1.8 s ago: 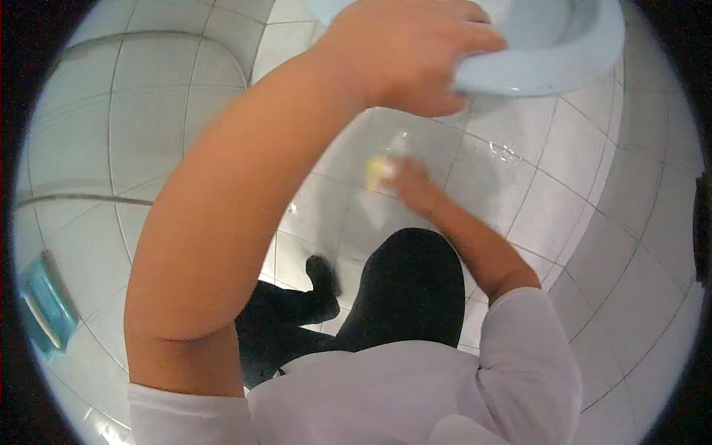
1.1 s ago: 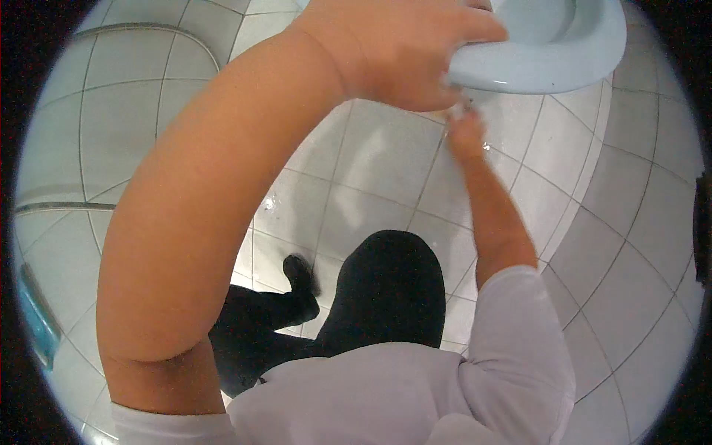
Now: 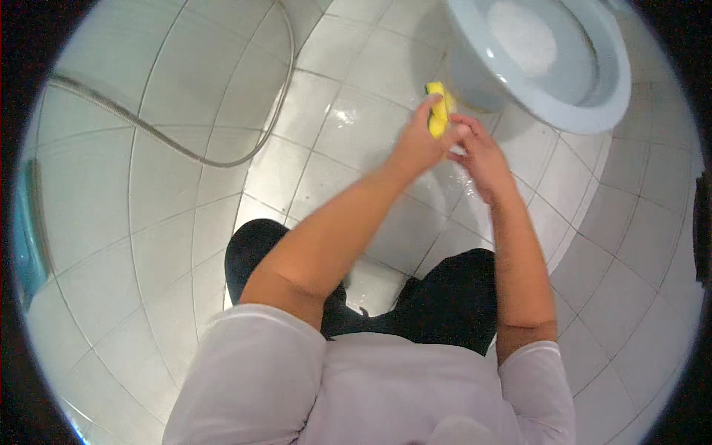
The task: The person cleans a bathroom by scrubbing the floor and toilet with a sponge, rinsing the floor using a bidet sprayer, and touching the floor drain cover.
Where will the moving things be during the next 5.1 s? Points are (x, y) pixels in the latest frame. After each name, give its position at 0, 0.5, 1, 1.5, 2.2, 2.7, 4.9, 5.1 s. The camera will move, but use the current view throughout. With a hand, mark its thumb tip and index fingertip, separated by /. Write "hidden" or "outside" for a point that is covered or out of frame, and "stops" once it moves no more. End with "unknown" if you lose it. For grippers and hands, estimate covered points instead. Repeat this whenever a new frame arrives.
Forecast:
yellow sponge: (437, 108) (280, 143) (329, 146) (325, 190) (400, 134) (337, 114) hidden (234, 215)
left hand: (457, 126)/(442, 101) (279, 146)/(272, 138) (320, 161)/(319, 149) (330, 197)/(324, 187) (392, 132)/(398, 122) (338, 120)/(334, 106) unknown
right hand: (457, 128)/(454, 115) (506, 66)/(498, 21) (496, 74)/(480, 24) (491, 69)/(474, 24) (487, 78)/(473, 23) (485, 77)/(472, 22) unknown

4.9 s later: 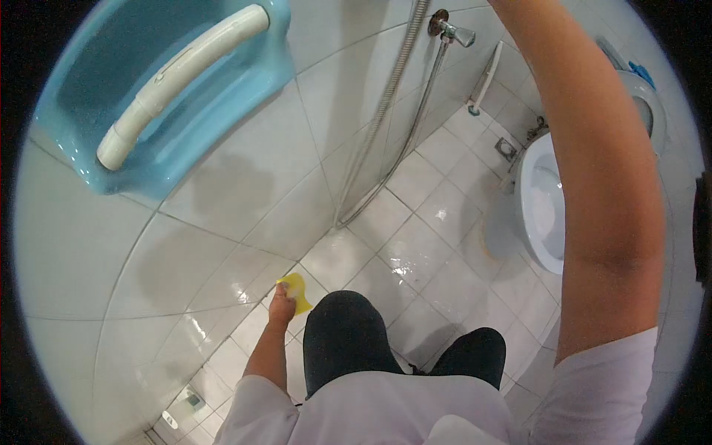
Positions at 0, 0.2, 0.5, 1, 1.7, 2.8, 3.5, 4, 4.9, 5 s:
yellow sponge: hidden (302, 280) (355, 245) (425, 239) (412, 227) (411, 230) (413, 226) (418, 233) (522, 290) (548, 299)
chrome bidet sprayer with hose: hidden hidden (497, 204) (421, 320) (396, 304) (439, 293) (449, 287) (458, 326) (519, 353) (520, 356)

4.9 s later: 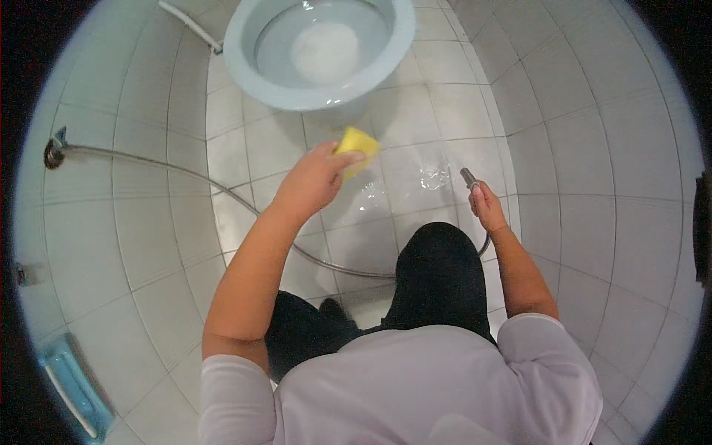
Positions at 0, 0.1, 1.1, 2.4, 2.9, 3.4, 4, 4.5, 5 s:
yellow sponge: (357, 149) (402, 119) (410, 93) (408, 90) (410, 90) (410, 90) (424, 78) (416, 83) (417, 83)
chrome bidet sprayer with hose: (472, 182) (476, 185) (542, 186) (536, 117) (535, 86) (530, 83) (516, 84) (514, 186) (419, 186)
left hand: (332, 171)/(353, 145) (366, 142)/(397, 126) (383, 104)/(409, 95) (378, 107)/(409, 96) (381, 108)/(410, 96) (382, 106)/(410, 96) (401, 92)/(425, 84) (390, 97)/(417, 88) (391, 97)/(418, 88)
right hand: (472, 186)/(468, 184) (479, 189)/(472, 189) (552, 186)/(537, 179) (550, 118)/(533, 109) (551, 87)/(534, 79) (547, 84)/(529, 76) (531, 84)/(514, 78) (514, 186)/(505, 187) (423, 187)/(418, 185)

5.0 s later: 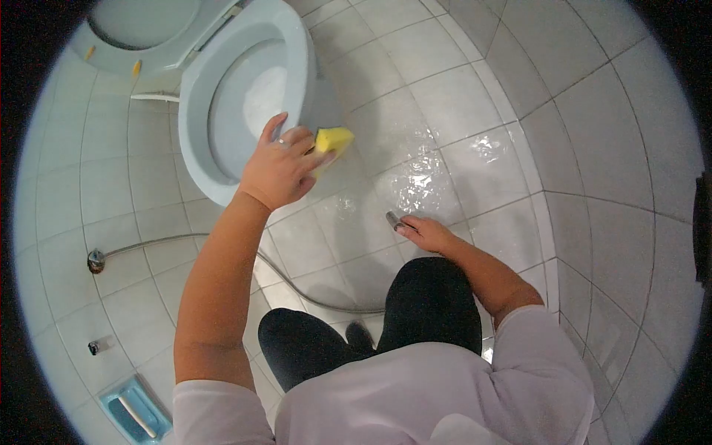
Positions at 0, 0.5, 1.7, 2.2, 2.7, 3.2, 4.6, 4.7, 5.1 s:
chrome bidet sprayer with hose: (398, 225) (362, 230) (393, 173) (452, 179) (491, 150) (524, 152) (482, 114) (473, 116) (429, 114)
right hand: (399, 228)/(401, 222) (367, 236)/(368, 226) (393, 181)/(396, 168) (452, 182)/(452, 179) (506, 145)/(488, 143) (536, 146)/(517, 139) (502, 110)/(479, 106) (493, 112)/(470, 109) (446, 107)/(424, 109)

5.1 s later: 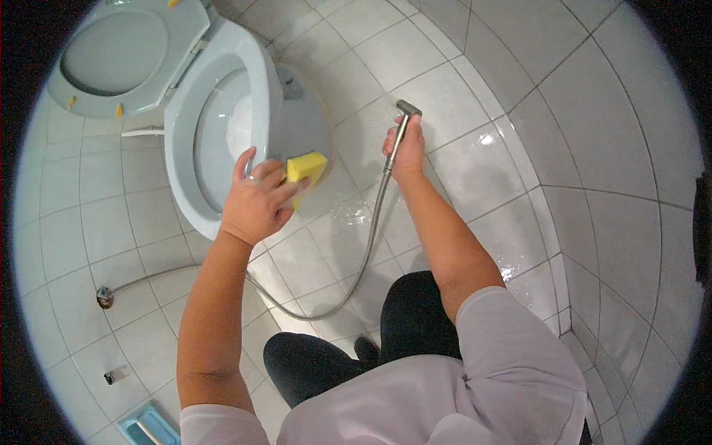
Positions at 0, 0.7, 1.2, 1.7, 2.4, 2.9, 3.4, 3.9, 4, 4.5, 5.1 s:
yellow sponge: (305, 169) (307, 169) (308, 169) (320, 167) (351, 160) (334, 161) (336, 161) (329, 162) stops
chrome bidet sprayer with hose: (403, 123) (430, 115) (477, 112) (468, 107) (405, 101) (478, 197) (407, 143) (435, 155) (438, 147) (470, 118) (463, 82)
left hand: (283, 200)/(307, 178) (283, 200)/(307, 178) (283, 200)/(306, 179) (297, 198)/(322, 176) (327, 189)/(353, 168) (311, 192)/(334, 171) (313, 192)/(338, 171) (305, 196)/(330, 173) stops
right hand: (419, 113)/(398, 119) (451, 112)/(426, 110) (500, 111)/(473, 102) (488, 102)/(462, 98) (422, 89)/(397, 97) (490, 192)/(474, 193) (414, 135)/(401, 142) (442, 148)/(425, 152) (448, 141)/(431, 145) (488, 115)/(466, 109) (484, 77)/(459, 71)

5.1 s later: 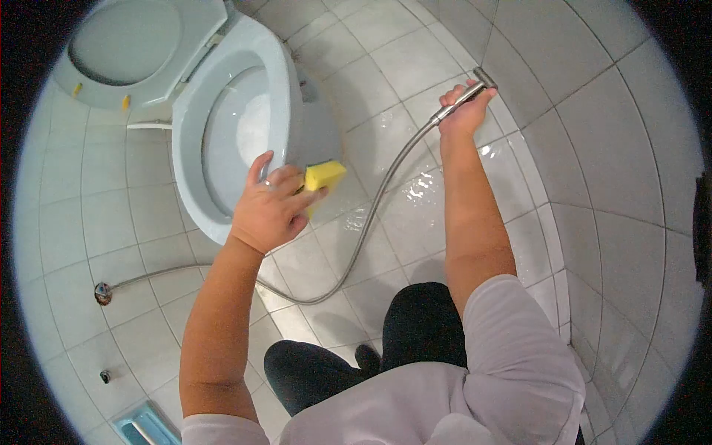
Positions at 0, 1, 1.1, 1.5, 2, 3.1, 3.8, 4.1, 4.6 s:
chrome bidet sprayer with hose: (472, 92) (403, 107) (447, 112) (494, 191) (388, 136) (449, 103) (431, 101) (470, 101) (439, 101)
right hand: (494, 87)/(468, 80) (425, 95)/(397, 99) (471, 110)/(442, 102) (507, 186)/(488, 183) (400, 126)/(382, 132) (473, 96)/(447, 92) (453, 95)/(425, 93) (499, 103)/(471, 90) (462, 96)/(434, 92)

